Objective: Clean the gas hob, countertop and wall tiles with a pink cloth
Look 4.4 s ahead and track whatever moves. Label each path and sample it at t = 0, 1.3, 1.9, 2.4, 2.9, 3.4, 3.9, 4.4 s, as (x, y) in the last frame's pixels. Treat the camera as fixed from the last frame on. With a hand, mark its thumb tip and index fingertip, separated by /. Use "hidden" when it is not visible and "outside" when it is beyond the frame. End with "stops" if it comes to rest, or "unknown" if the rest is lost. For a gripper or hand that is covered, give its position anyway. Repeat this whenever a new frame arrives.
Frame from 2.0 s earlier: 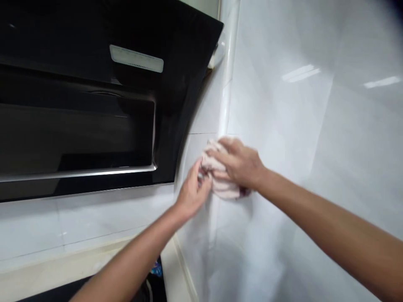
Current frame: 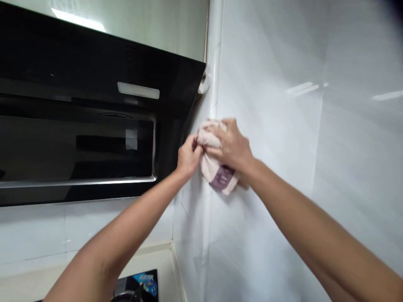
pink cloth with purple trim: (216, 156) (205, 281) (215, 244) (216, 240) (215, 242) (212, 235) (214, 239) (215, 246)
left hand: (200, 147)/(202, 140) (200, 267)/(188, 255) (207, 240)/(209, 227) (206, 229)/(205, 218) (204, 227)/(207, 215) (201, 219)/(200, 214) (204, 229)/(208, 217) (204, 238)/(210, 234)
right hand: (204, 149)/(209, 130) (206, 284)/(209, 271) (215, 244)/(220, 230) (213, 244)/(220, 232) (213, 244)/(219, 231) (210, 238)/(217, 223) (212, 242)/(217, 228) (213, 248)/(217, 239)

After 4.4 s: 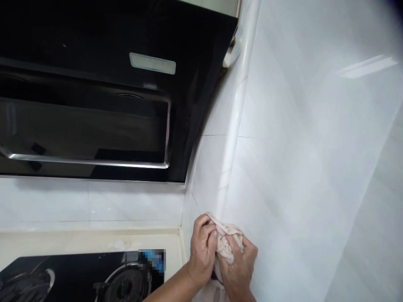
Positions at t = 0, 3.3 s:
left hand: (213, 233)/(220, 229) (215, 245)/(202, 221)
right hand: (221, 244)/(227, 236) (221, 253)/(224, 239)

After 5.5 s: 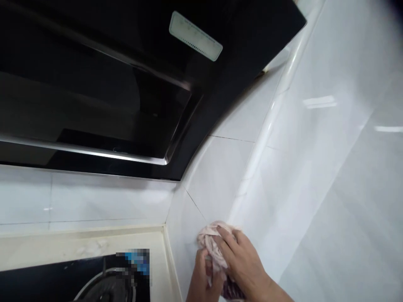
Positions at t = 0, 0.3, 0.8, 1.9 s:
pink cloth with purple trim: (218, 252) (233, 235) (235, 235) (229, 236)
right hand: (226, 243)/(215, 235) (231, 216)/(223, 207) (238, 228)/(228, 218) (229, 247)/(224, 230)

